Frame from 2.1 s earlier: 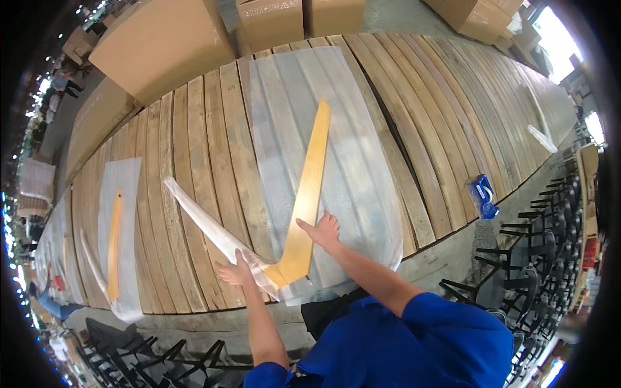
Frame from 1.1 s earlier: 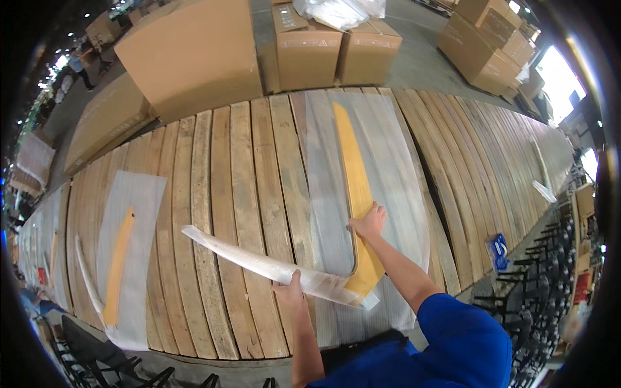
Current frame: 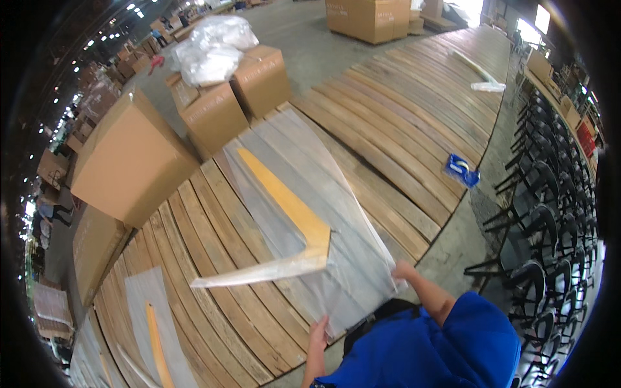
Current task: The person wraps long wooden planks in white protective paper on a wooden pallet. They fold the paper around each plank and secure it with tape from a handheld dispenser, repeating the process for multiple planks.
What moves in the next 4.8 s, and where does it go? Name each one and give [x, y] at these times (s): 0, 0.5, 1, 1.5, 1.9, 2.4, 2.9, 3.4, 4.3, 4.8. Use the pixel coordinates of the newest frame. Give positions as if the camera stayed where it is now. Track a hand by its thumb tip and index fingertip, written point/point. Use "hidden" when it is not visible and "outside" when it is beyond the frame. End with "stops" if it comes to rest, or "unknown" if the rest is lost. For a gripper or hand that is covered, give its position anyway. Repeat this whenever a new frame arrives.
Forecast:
V-shaped wooden plank: [296, 209] [296, 209] [296, 209] [296, 209] [296, 209] [296, 209] [296, 209] [296, 209] [273, 203] [225, 222]
white protective wrapping sheet: [310, 213] [292, 198] [295, 204] [297, 200] [298, 202] [289, 197] [277, 213] [282, 215] [298, 157] [245, 152]
left hand: [326, 317]/[327, 316] [260, 270]/[265, 267] [330, 251]/[324, 236] [320, 238]/[321, 223] [322, 239]/[322, 224] [325, 236]/[324, 228] [316, 277]/[312, 273] [307, 227]/[284, 222] [288, 247]/[281, 223] [257, 279]/[255, 251]
right hand: [392, 274]/[395, 271] [328, 195]/[325, 202] [356, 207]/[363, 202] [365, 230]/[357, 216] [380, 221]/[383, 216] [337, 227]/[338, 220] [330, 272]/[326, 270] [308, 234]/[307, 223] [299, 213]/[306, 206] [144, 161]/[153, 159]

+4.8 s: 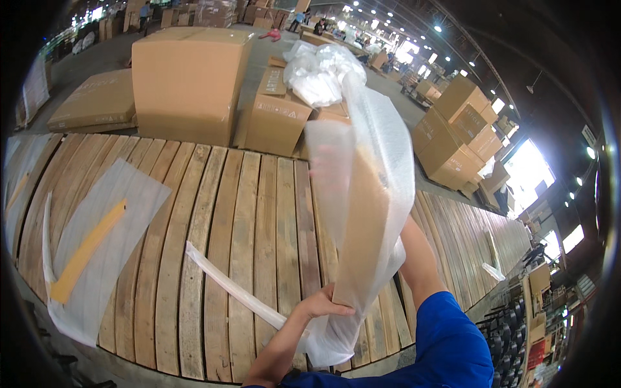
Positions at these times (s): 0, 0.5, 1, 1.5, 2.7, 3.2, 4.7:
V-shaped wooden plank: [361, 252] [345, 265] [324, 273] [331, 271] [336, 282] [288, 306] [331, 360]
white protective wrapping sheet: [369, 204] [352, 209] [333, 202] [398, 230] [321, 226] [258, 271] [332, 360]
left hand: [352, 312]/[357, 290] [343, 328]/[350, 301] [328, 331]/[337, 306] [344, 304]/[337, 280] [314, 269]/[325, 262] [282, 309]/[290, 298] [277, 377]/[221, 302]
right hand: [350, 140]/[342, 142] [274, 165]/[220, 202] [376, 147]/[358, 153] [521, 267]/[516, 259] [431, 283]/[411, 283] [236, 250]/[222, 258] [350, 374]/[349, 363]

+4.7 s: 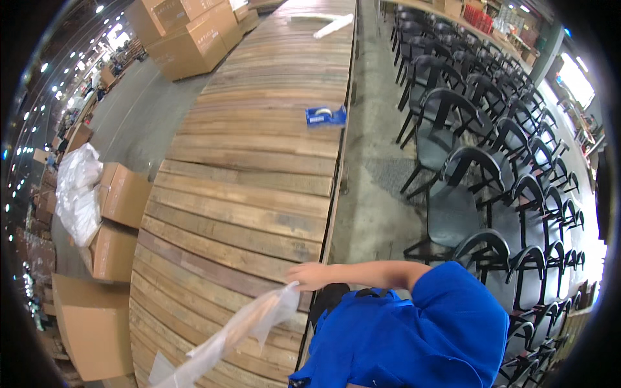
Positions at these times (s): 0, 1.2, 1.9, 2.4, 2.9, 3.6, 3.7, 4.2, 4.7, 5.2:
V-shaped wooden plank: [233, 332] [227, 346] [208, 347] [201, 352] [166, 337] [151, 339] [153, 339] [142, 325] [176, 275] [207, 240]
white protective wrapping sheet: [233, 332] [227, 345] [204, 351] [196, 355] [151, 341] [117, 322] [120, 322] [129, 317] [163, 271] [202, 236]
blue tape dispenser: [325, 116] [317, 143] [272, 239] stops
left hand: outside [91, 362]/[89, 351] outside/[99, 367] [107, 386]/[99, 366] [116, 371]/[107, 353] [115, 361]/[107, 346] [115, 358]/[107, 343] [105, 356]/[98, 339] [124, 307]/[122, 295] [246, 285]/[246, 286]
right hand: [297, 290]/[287, 283] [321, 150]/[317, 134] [287, 245]/[295, 246] [305, 256]/[311, 257] [298, 257]/[301, 256] [109, 379]/[116, 367] [110, 377]/[118, 365] [137, 348]/[150, 338] [227, 304]/[219, 286] [228, 261]/[231, 250]

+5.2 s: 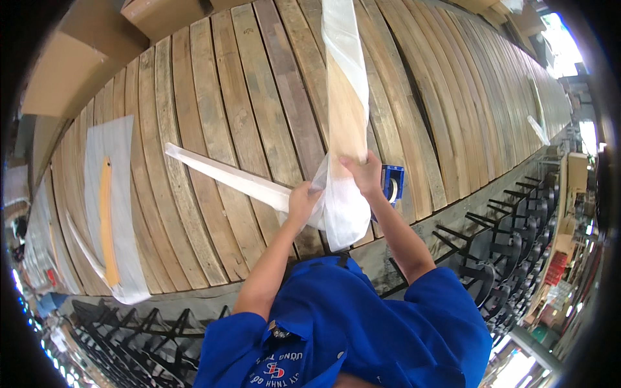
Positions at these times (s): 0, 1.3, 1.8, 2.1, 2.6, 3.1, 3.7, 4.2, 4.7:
V-shaped wooden plank: [347, 116] [322, 170] [327, 173] stops
white protective wrapping sheet: [347, 107] [326, 159] stops
blue tape dispenser: [392, 184] [392, 184] [392, 184] [392, 184] [392, 184] [392, 184] [392, 184] [392, 187] [360, 230]
left hand: [322, 192]/[318, 190] [296, 219]/[293, 214] [291, 223]/[292, 218] [286, 226]/[288, 217] [290, 238]/[291, 222] [295, 246]/[296, 229] [293, 245]/[297, 231] [292, 275]/[288, 266] [276, 302]/[276, 298]
right hand: [343, 162]/[352, 154] [287, 236]/[287, 225] [386, 218]/[390, 215] [387, 202]/[383, 205] [381, 224]/[381, 230] [295, 218]/[304, 219] [323, 234]/[338, 234] [384, 186]/[402, 174] [354, 231]/[378, 210]

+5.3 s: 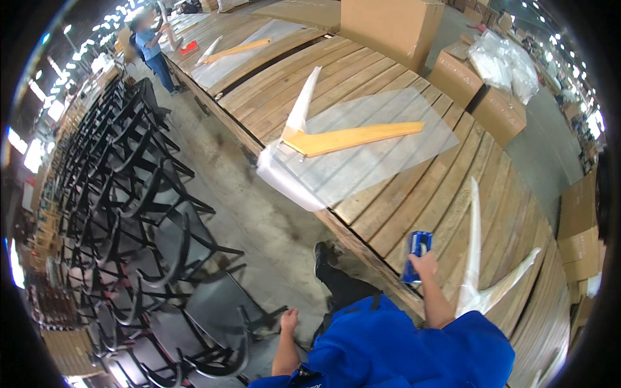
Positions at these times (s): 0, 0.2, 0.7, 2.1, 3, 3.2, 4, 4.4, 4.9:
blue tape dispenser: [418, 255] [417, 239] [419, 232] stops
white protective wrapping sheet: [359, 147] [359, 147] [359, 147] [369, 149] [366, 140] [372, 143] [381, 135] [378, 122] [371, 121]
left hand: [297, 308]/[296, 309] [285, 290]/[285, 292] [270, 153]/[266, 150] [283, 155]/[285, 146] [282, 124]/[287, 127] [299, 113]/[303, 120] [331, 153]/[344, 153] [317, 131]/[327, 133] [350, 147]/[357, 134]
right hand: [412, 257]/[430, 253] [410, 240]/[429, 238] [348, 155]/[369, 165] [325, 196]/[334, 208] [348, 167]/[345, 168] [359, 161]/[358, 165] [331, 169]/[334, 170] [305, 156]/[305, 155] [333, 143]/[333, 148]

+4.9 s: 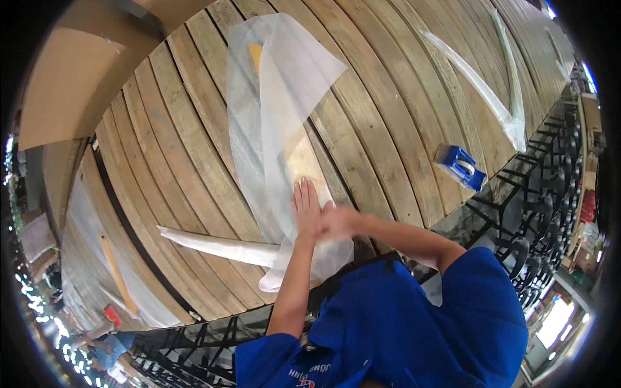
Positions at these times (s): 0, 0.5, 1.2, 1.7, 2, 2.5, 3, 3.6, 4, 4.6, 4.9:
V-shaped wooden plank: [301, 160] [301, 160] [307, 153] [249, 150] [218, 182] [157, 232] [208, 274] [173, 332] [152, 348] [170, 376] outside
white protective wrapping sheet: [277, 136] [259, 145] [263, 135] [220, 140] [179, 166] [67, 274] [149, 368] [79, 344] [105, 331] [125, 375] outside
left hand: [329, 202]/[308, 182] [332, 207]/[318, 185] [327, 196]/[296, 178] [256, 208]/[255, 184] [253, 269]/[242, 232] [235, 300]/[214, 274] [222, 299]/[199, 273] [124, 324]/[117, 305] [140, 351]/[137, 342] outside/[129, 356] outside
right hand: [326, 233]/[328, 230] [186, 83]/[193, 77] [271, 106]/[291, 84] [175, 128]/[200, 93] [72, 128]/[77, 144] unknown

